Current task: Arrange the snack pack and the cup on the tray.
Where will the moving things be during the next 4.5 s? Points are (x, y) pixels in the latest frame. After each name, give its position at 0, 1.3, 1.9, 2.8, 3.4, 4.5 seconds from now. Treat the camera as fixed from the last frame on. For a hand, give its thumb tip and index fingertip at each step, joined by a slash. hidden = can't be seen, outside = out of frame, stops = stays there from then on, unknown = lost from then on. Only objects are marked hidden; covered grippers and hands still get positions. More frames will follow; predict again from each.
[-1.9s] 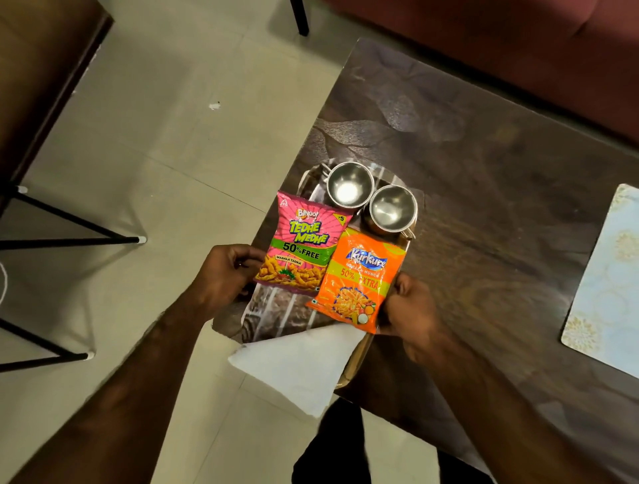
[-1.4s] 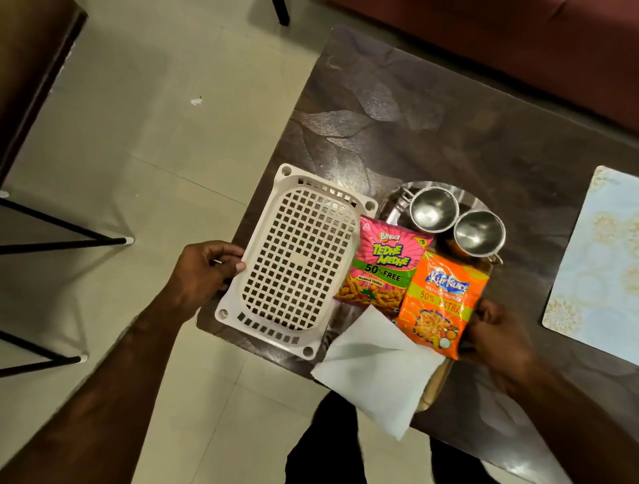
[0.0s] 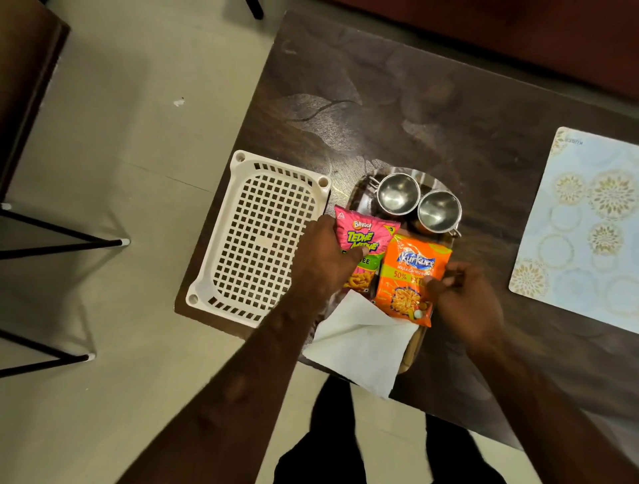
pink Tedhe Medhe snack pack: (363, 250) (232, 239) stops
orange Kurkure snack pack: (410, 278) (290, 235) (282, 231) stops
left hand: (367, 250)/(341, 232) (228, 231)/(214, 225) (334, 243)/(334, 217) (410, 221)/(401, 187) (435, 233)/(423, 234) (367, 250)/(360, 240)
right hand: (427, 280)/(437, 270) (319, 250)/(327, 225) (457, 263)/(458, 239) (450, 217)/(474, 193) (445, 210)/(447, 181) (428, 211)/(418, 175)

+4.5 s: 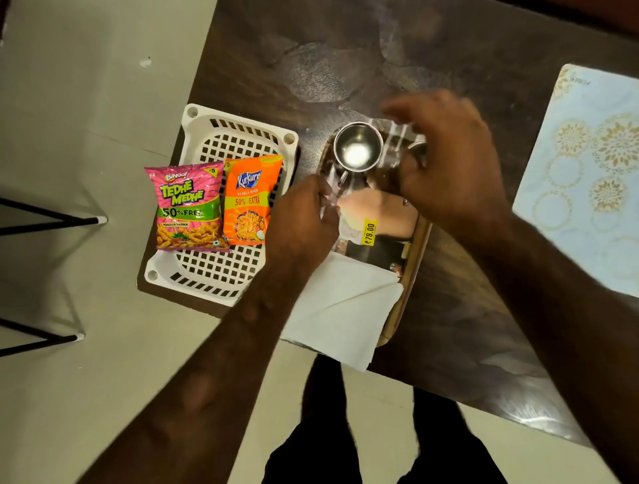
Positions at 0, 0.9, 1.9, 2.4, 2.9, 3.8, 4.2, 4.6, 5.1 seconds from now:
steel cup: (416, 155) (423, 166) stops
white paper napkin: (341, 309) (354, 313) (355, 327) (346, 275) (337, 293) (357, 333) (329, 310) (339, 319) (337, 312)
left hand: (340, 215)/(332, 204) (364, 357)/(365, 322) (333, 324)/(325, 301) (316, 303)/(307, 294) (322, 298)/(324, 276) (336, 339)/(330, 315) (329, 322)/(310, 306) (334, 323)/(307, 306) (329, 316)/(301, 304)
right hand: (404, 165)/(390, 121) (401, 281)/(368, 263) (372, 325)/(361, 312) (373, 284)/(367, 268) (387, 327)/(362, 313) (351, 318)/(339, 297) (361, 296)/(342, 282) (369, 309)/(356, 295) (360, 297)/(355, 285)

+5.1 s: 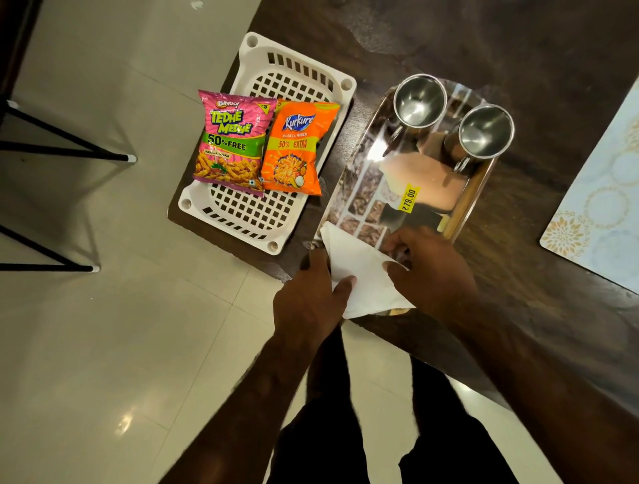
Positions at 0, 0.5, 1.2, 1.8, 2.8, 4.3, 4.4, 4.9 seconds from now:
pink Tedhe Medhe snack pack: (235, 141) (235, 141) (235, 141) (235, 141) (238, 142) (367, 185) (370, 184) (367, 171)
orange Kurkure snack pack: (297, 147) (297, 147) (400, 240) (424, 222) (444, 217) stops
left hand: (355, 274)/(327, 259) (312, 243)/(309, 245) (409, 189)/(400, 190) (410, 225)/(399, 199) (239, 148)/(195, 133) (368, 203)/(345, 169) (371, 197)/(348, 164) (369, 188)/(349, 155)
right hand: (389, 261)/(386, 248) (303, 147)/(313, 164) (426, 257)/(427, 239) (443, 225)/(452, 216) (455, 252)/(455, 237) (377, 193)/(401, 175) (379, 193)/(407, 168) (373, 221)/(373, 167)

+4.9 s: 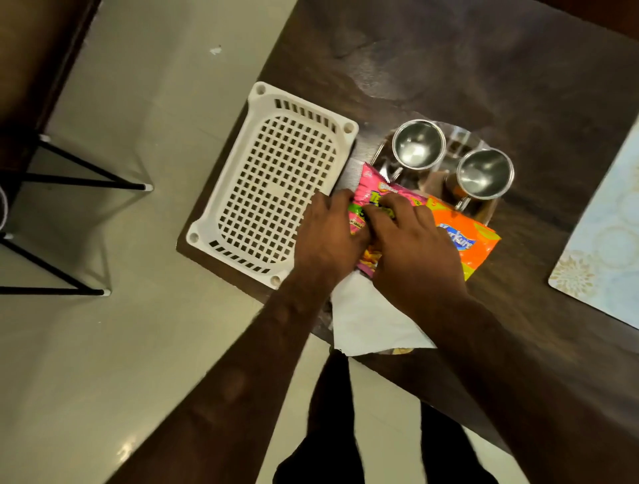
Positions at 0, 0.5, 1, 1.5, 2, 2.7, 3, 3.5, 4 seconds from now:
pink Tedhe Medhe snack pack: (367, 208) (372, 226) (372, 226) (372, 226) (372, 226) (387, 222) (445, 222) outside outside
orange Kurkure snack pack: (455, 245) (455, 245) (455, 245) (455, 245) (455, 245) (444, 277) (468, 302) (614, 326) outside
steel cup: (418, 145) (418, 145) (418, 145) (418, 145) (418, 145) (465, 154) (568, 185) outside outside
steel cup: (484, 175) (484, 175) (484, 175) (484, 175) (484, 175) (524, 207) (600, 264) outside outside
white paper napkin: (369, 321) (369, 321) (369, 321) (369, 321) (369, 321) (361, 314) (376, 307) (564, 267) outside
printed serving tray: (424, 197) (424, 197) (424, 197) (424, 197) (424, 197) (432, 242) (507, 266) outside outside
white plastic basket: (273, 187) (266, 187) (259, 198) (248, 194) stops
left hand: (369, 225)/(349, 193) (223, 246)/(202, 261) (221, 259)/(212, 259) (199, 269)/(191, 281) (333, 331)/(336, 333) (343, 318)/(330, 300) (356, 298)/(348, 278) (547, 237)/(534, 220) outside
right hand: (373, 258)/(373, 205) (338, 132)/(327, 100) (304, 155)/(295, 123) (315, 136)/(303, 114) (468, 91)/(471, 108) (504, 132)/(493, 154) (623, 186)/(602, 200) outside outside

